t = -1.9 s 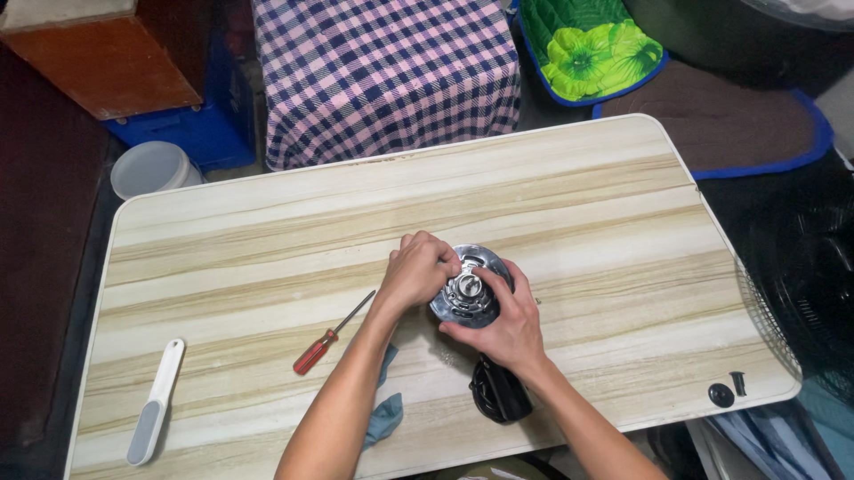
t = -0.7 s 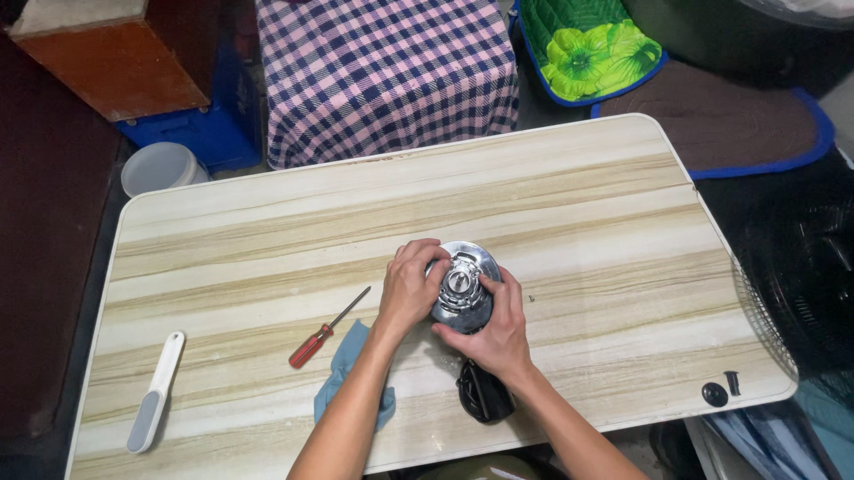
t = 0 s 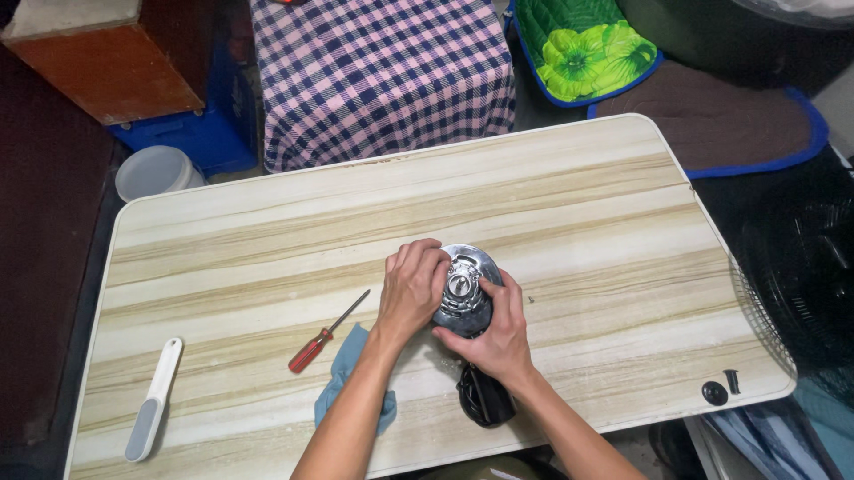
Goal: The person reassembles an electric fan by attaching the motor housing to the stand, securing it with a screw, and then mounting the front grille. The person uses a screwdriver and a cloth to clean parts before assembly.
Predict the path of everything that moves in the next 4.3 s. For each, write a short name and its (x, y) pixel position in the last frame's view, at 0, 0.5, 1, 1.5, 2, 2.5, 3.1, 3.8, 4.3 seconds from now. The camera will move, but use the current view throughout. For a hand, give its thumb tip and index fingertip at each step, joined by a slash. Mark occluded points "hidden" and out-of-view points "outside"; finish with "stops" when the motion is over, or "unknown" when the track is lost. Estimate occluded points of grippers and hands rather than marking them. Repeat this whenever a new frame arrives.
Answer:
red-handled screwdriver: (326, 335) (326, 335) (326, 335) (326, 335) (326, 335) (326, 335) (326, 335) (339, 301) (402, 264)
left hand: (445, 265)/(445, 260) (446, 275)/(443, 266) (447, 274)/(446, 267) (449, 271)/(448, 267) (446, 270)/(447, 266) (448, 269)/(446, 259) (425, 270)/(426, 262) (340, 317)/(326, 303) (404, 254)/(382, 233)
right hand: (438, 332)/(484, 281) (438, 332)/(484, 281) (436, 333)/(482, 281) (439, 332)/(484, 281) (461, 301)/(475, 274) (464, 268)/(461, 259) (462, 275)/(455, 267) stops

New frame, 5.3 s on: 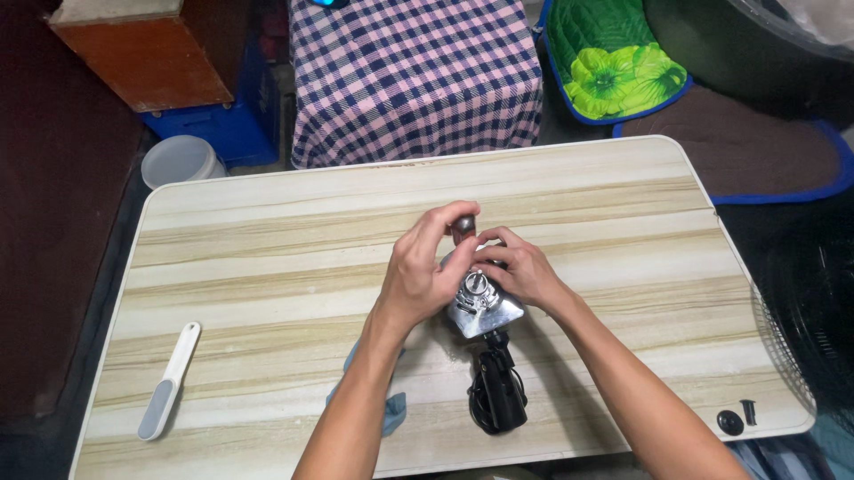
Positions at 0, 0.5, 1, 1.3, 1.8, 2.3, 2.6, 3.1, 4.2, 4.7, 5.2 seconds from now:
red-handled screwdriver: (464, 233) (477, 229) (473, 226) (492, 233) (499, 233) (500, 224) (495, 222) (494, 224) (498, 234) (504, 242) (507, 236)
left hand: (475, 238)/(473, 205) (491, 236)/(493, 211) (488, 232)/(486, 204) (501, 248)/(497, 215) (509, 249)/(509, 216) (503, 235)/(507, 211) (498, 228)/(505, 209) (501, 235)/(501, 214) (496, 243)/(503, 223) (514, 252)/(503, 231) (510, 243)/(506, 219)
right hand: (477, 269)/(474, 259) (475, 291)/(481, 248) (468, 343)/(489, 256) (464, 344)/(516, 258) (461, 345)/(520, 273) stops

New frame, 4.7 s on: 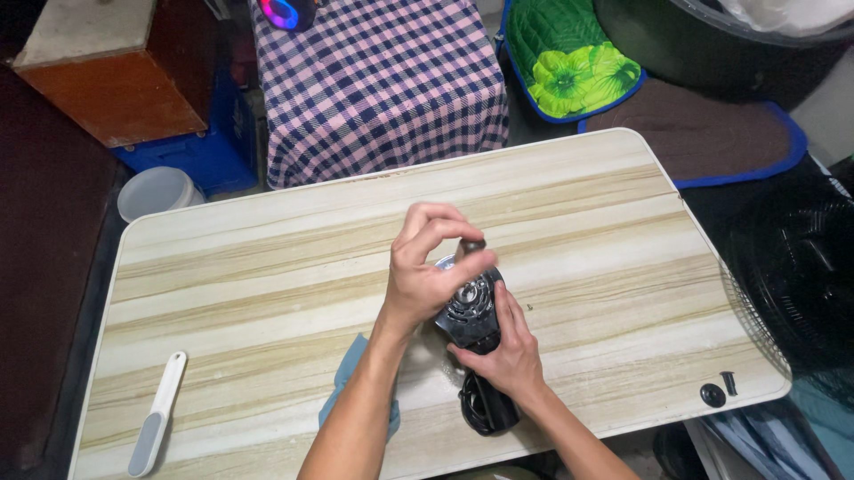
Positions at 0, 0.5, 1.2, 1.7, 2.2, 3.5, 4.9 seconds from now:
red-handled screwdriver: (470, 248) (471, 242) (472, 244) (462, 234) (455, 241) (470, 249) (471, 224)
left hand: (487, 256)/(474, 236) (483, 247)/(476, 224) (488, 246)/(479, 230) (466, 238)/(468, 218) (467, 236)/(470, 225) (452, 211)/(478, 239) (489, 211)/(473, 202)

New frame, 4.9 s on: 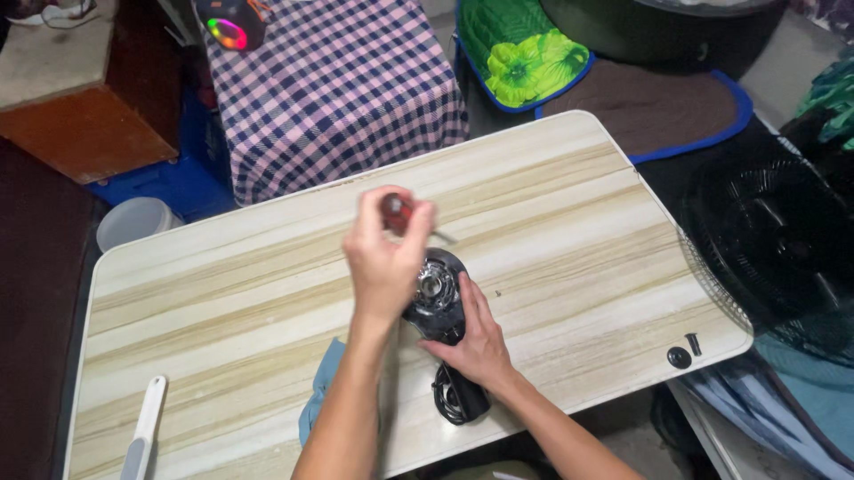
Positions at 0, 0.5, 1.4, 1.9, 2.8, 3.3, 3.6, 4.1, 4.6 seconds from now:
red-handled screwdriver: (407, 219) (525, 273) (465, 235) (401, 248) (393, 247) (399, 243) (400, 242) (402, 232) (431, 238)
small metal screw: (498, 293) (500, 284) (504, 261) (471, 273) (465, 275) (462, 276) (463, 275) hidden hidden
left hand: (423, 204)/(407, 197) (533, 282)/(521, 270) (470, 220)/(452, 216) (381, 225)/(377, 228) (376, 223)/(370, 228) (386, 237)/(369, 213) (386, 235)/(371, 203) (409, 233)/(396, 195) (443, 253)/(442, 208)
right hand: (423, 345)/(469, 272) (429, 350)/(468, 286) (466, 302)/(479, 272) (470, 283)/(469, 264) (466, 282)/(463, 269) (466, 283)/(462, 270) (466, 282)/(463, 268) (454, 290)/(455, 271) (451, 290)/(452, 273)

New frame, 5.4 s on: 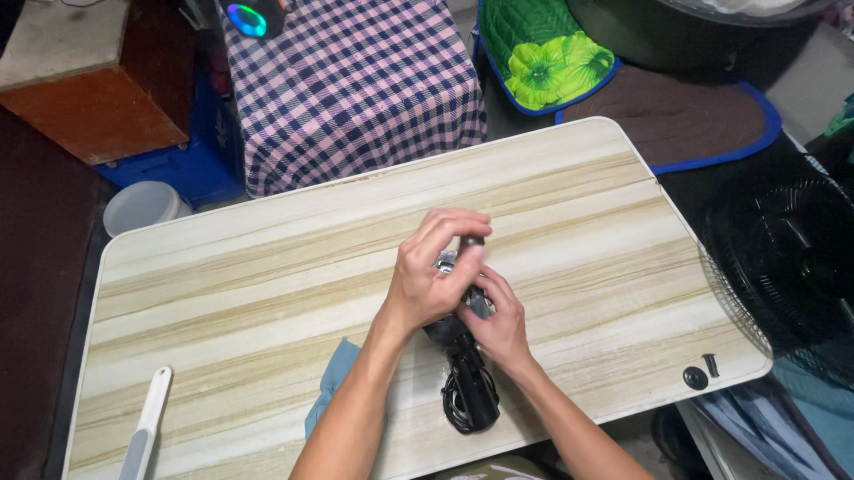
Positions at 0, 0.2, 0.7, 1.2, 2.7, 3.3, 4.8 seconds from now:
left hand: (477, 248)/(482, 229) (472, 246)/(482, 226) (471, 256)/(479, 235) (479, 267)/(473, 234) (478, 237)/(481, 222) (488, 260)/(482, 232) (487, 249)/(480, 272)
right hand: (457, 305)/(468, 278) (456, 304)/(466, 276) (458, 294)/(464, 260) (465, 282)/(460, 272) (465, 278)/(455, 263) (462, 277)/(457, 269) (439, 324)/(453, 278)

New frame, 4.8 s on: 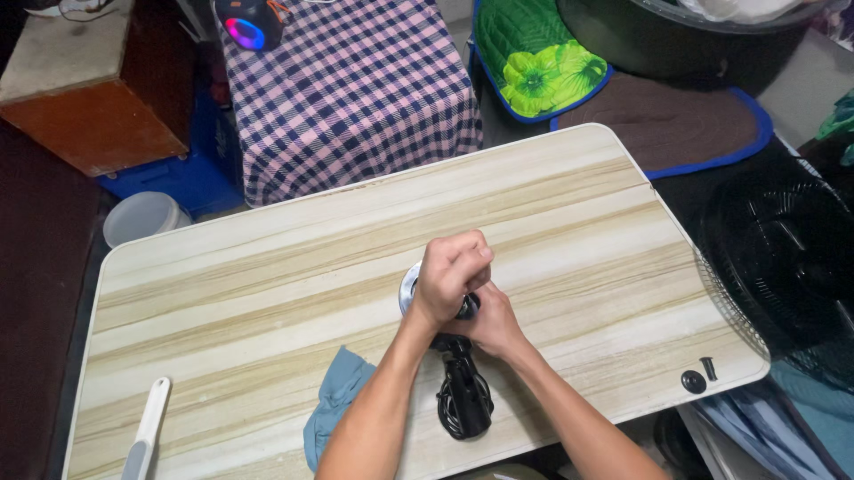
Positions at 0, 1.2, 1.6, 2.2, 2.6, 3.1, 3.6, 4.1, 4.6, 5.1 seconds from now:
red-handled screwdriver: hidden (459, 277) (492, 251) (513, 280) (513, 280) (431, 254) (380, 264) (371, 261) (374, 245) (367, 256)
fan motor with black neck: (451, 329) (459, 340) (462, 328) (434, 309) (432, 309) (455, 325) (443, 325) stops
small metal screw: hidden hidden hidden hidden hidden (498, 264) (454, 261) (448, 258) (443, 266) (446, 266)
left hand: (485, 250)/(478, 273) (486, 263)/(467, 269) (489, 254)/(477, 233) (522, 290)/(510, 276) (526, 283)/(514, 270) (403, 243)/(393, 229) (343, 257)/(336, 246) (334, 252)/(329, 240) (351, 240)/(324, 209) (340, 245)/(336, 239)
right hand: (438, 326)/(452, 280) (440, 329)/(466, 268) (440, 323)/(473, 269) (445, 318)/(462, 296) (445, 319)/(460, 297) (486, 277)/(496, 249) (457, 268)/(458, 254) (453, 268)/(449, 254) stops

